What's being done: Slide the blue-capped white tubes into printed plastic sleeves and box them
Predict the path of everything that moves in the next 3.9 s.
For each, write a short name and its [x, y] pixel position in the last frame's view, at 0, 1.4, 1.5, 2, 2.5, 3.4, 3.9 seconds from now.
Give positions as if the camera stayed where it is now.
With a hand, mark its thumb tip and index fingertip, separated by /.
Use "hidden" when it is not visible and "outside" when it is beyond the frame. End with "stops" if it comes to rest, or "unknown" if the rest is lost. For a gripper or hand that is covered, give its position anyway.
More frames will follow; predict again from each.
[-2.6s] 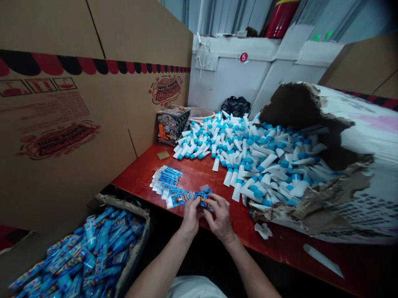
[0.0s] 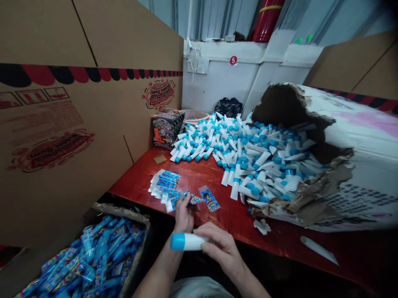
white tube with blue cap: [190, 242] [206, 215] [205, 214] [195, 211] [186, 216] [119, 233] hidden
blue printed plastic sleeve: [193, 199] [193, 204] [193, 204] [181, 202] [183, 212] [119, 233] hidden
blue printed plastic sleeve: hidden hidden hidden hidden hidden [208, 199] [199, 213]
right hand: [203, 241]/[195, 230] [217, 225]/[209, 213] [215, 225]/[208, 214] [201, 219]/[199, 216] [192, 227]/[194, 234] [211, 205]/[211, 205] [209, 224]/[203, 218]

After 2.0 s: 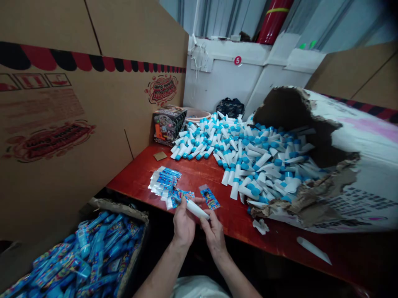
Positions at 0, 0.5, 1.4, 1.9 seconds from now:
white tube with blue cap: [196, 209] [186, 215] [117, 228] hidden
blue printed plastic sleeve: [182, 199] [184, 210] [117, 229] hidden
blue printed plastic sleeve: hidden hidden [207, 198] [199, 211]
left hand: [185, 197]/[199, 201] [180, 199]/[184, 196] [128, 224]/[115, 217] [201, 214]/[203, 215]
right hand: [202, 217]/[200, 214] [193, 225]/[194, 232] [210, 203]/[210, 204] [209, 223]/[203, 217]

